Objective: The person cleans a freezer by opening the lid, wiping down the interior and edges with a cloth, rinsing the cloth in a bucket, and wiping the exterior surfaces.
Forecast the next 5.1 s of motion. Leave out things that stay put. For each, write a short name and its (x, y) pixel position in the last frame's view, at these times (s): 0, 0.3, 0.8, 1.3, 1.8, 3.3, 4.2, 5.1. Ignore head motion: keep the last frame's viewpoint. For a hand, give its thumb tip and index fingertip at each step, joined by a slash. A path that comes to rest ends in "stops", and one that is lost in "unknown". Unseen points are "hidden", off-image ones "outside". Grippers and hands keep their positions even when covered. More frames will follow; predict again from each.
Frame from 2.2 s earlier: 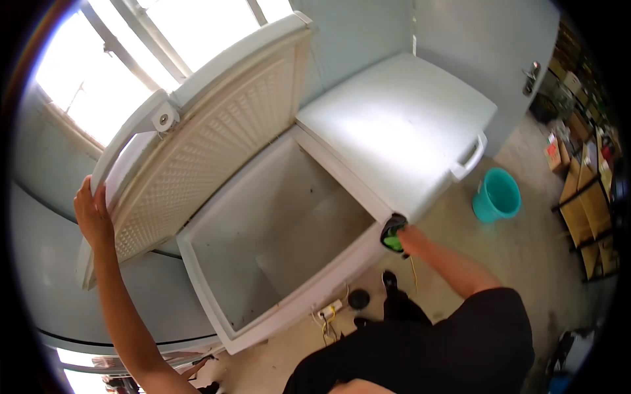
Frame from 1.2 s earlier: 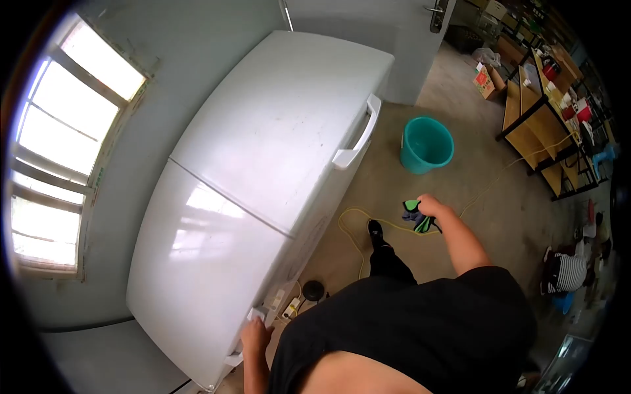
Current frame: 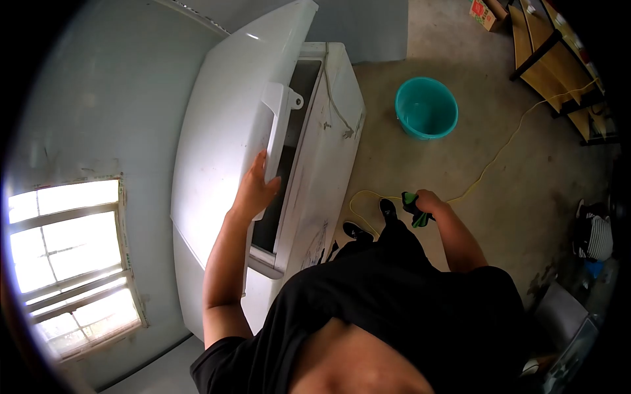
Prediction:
white freezer lid with handle: (237, 128) (225, 132) (226, 119) (220, 148) (197, 188) (226, 124) (155, 135) (146, 150)
green and dark gray cloth: (415, 210) (418, 210) (371, 115) (316, 120) (298, 172) (333, 138) (276, 51) (202, 113)
gray freezer power cord with plug: (332, 100) (332, 100) (369, 66) (387, 86) stops
left hand: (274, 180)/(263, 151) (269, 180)/(257, 153) (262, 178)/(254, 149) (255, 177)/(244, 147) (238, 174)/(232, 151) (237, 162)/(228, 148) (79, 180)/(73, 185) (58, 154)/(54, 163)
right hand: (418, 200)/(418, 199) (420, 200)/(418, 198) (378, 110)/(373, 99) (315, 141)/(305, 129) (300, 195)/(292, 190) (347, 150)/(338, 148) (285, 57)/(275, 53) (201, 124)/(199, 126)

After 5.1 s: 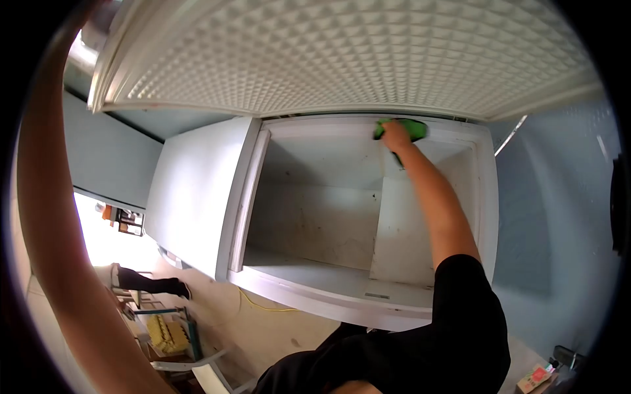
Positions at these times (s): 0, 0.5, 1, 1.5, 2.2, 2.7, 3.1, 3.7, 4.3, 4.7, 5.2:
white freezer lid with handle: (325, 59) (334, 55) (342, 51) (350, 48) (330, 40) (340, 44) (353, 51) (365, 228) (363, 215) (359, 152) (369, 207)
green and dark gray cloth: (402, 131) hidden hidden hidden (349, 122) (471, 135) (482, 290) outside (410, 388) (402, 312) (432, 331)
gray freezer power cord with plug: (461, 305) (461, 305) (461, 305) (461, 305) (461, 305) (461, 305) (461, 305) (461, 305) (461, 305) (461, 305) (442, 313)

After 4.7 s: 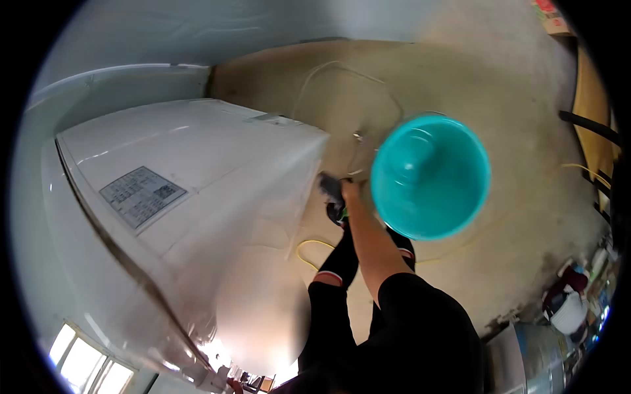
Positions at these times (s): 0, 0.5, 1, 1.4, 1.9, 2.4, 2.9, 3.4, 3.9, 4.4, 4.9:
white freezer lid with handle: (99, 286) (147, 264) (133, 291) (152, 278) (159, 268) (150, 279) stops
green and dark gray cloth: (333, 195) (289, 250) outside (266, 383) (313, 377) (232, 229) (306, 251) outside outside outside outside
gray freezer power cord with plug: (375, 81) (313, 169) (153, 322) (233, 314) (268, 311) stops
left hand: (232, 384)/(233, 382) (241, 380)/(234, 378) outside outside (239, 379)/(230, 376) (239, 391)/(218, 385) outside outside outside outside outside
right hand: (343, 177)/(361, 175) (293, 227)/(307, 190) (188, 386)/(140, 355) (253, 381)/(242, 364) (297, 366)/(295, 358) (223, 235)/(237, 192) (307, 256)/(301, 233) outside outside outside outside

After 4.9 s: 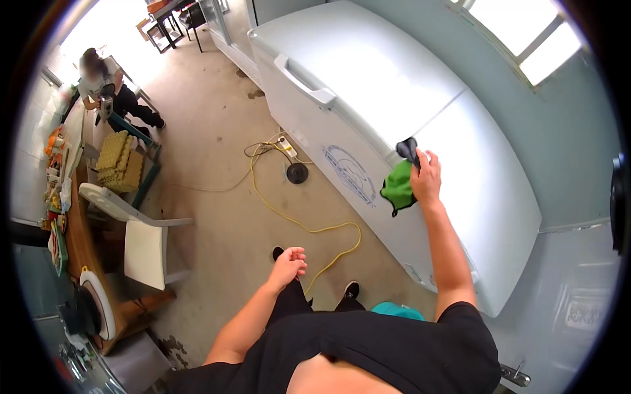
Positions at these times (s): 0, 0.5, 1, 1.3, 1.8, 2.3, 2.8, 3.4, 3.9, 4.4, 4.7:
white freezer lid with handle: (365, 69) (365, 69) (365, 87) (355, 74) (379, 85) stops
green and dark gray cloth: (400, 179) (378, 157) (334, 133) (330, 128) (361, 163) (389, 202) (377, 183) (381, 181) (360, 158) (403, 221) (368, 169)
left hand: (302, 261)/(303, 250) (272, 157)/(274, 146) (301, 85)/(301, 83) (300, 85)/(298, 85) (300, 86)/(299, 84) (300, 87)/(299, 85) (300, 83)/(297, 84) (300, 83)/(300, 83) (306, 87)/(304, 85) (321, 98)/(313, 95) (321, 98)/(313, 96)
right hand: (412, 169)/(415, 152) (385, 168)/(375, 152) (334, 140)/(334, 127) (332, 136)/(334, 125) (348, 146)/(357, 143) (389, 187)/(398, 189) (381, 175)/(393, 174) (380, 176)/(394, 178) (357, 152)/(369, 151) (413, 220)/(420, 233) (362, 160)/(380, 162)

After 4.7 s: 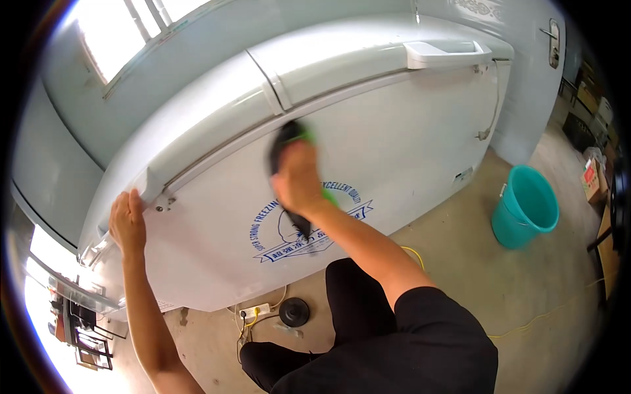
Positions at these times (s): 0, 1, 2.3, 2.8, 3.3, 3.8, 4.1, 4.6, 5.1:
green and dark gray cloth: (294, 172) (344, 144) (311, 200) (245, 239) (210, 222) (238, 188) (202, 210) (190, 236) (123, 253)
left hand: (132, 190)/(133, 207) (133, 190)/(132, 207) (132, 191)/(133, 205) (135, 192)/(133, 206) (133, 194)/(131, 209) (134, 196)/(132, 212) (132, 196)/(131, 211) (126, 206)/(130, 209) (120, 235)/(111, 226)
right hand: (276, 179)/(286, 146) (323, 143)/(345, 118) (313, 210)/(303, 195) (257, 241)/(240, 237) (205, 234)/(189, 219) (231, 206)/(213, 190) (204, 217)/(185, 206) (175, 238)/(159, 228) (134, 259)/(118, 252)

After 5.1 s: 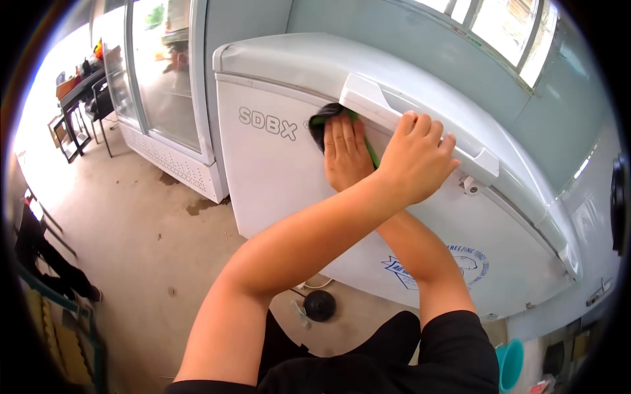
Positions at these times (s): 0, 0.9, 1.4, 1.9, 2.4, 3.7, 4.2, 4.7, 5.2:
green and dark gray cloth: (337, 133) (360, 140) (353, 147) (305, 143) (236, 120) (261, 171) (255, 237) (249, 215) (256, 244)
left hand: (454, 164)/(446, 139) (435, 186)/(440, 144) (208, 151)/(207, 149) (219, 147)/(230, 144) (218, 148)/(228, 144) (269, 295)/(270, 274) (269, 316)/(269, 294) (269, 310)/(270, 290) (255, 323)/(254, 302)
right hand: (338, 155)/(338, 127) (364, 158)/(367, 136) (352, 153)/(353, 130) (289, 139)/(295, 107) (224, 111)/(217, 85) (253, 167)/(242, 145) (256, 233)/(244, 225) (245, 213)/(234, 201) (261, 244)/(253, 238)

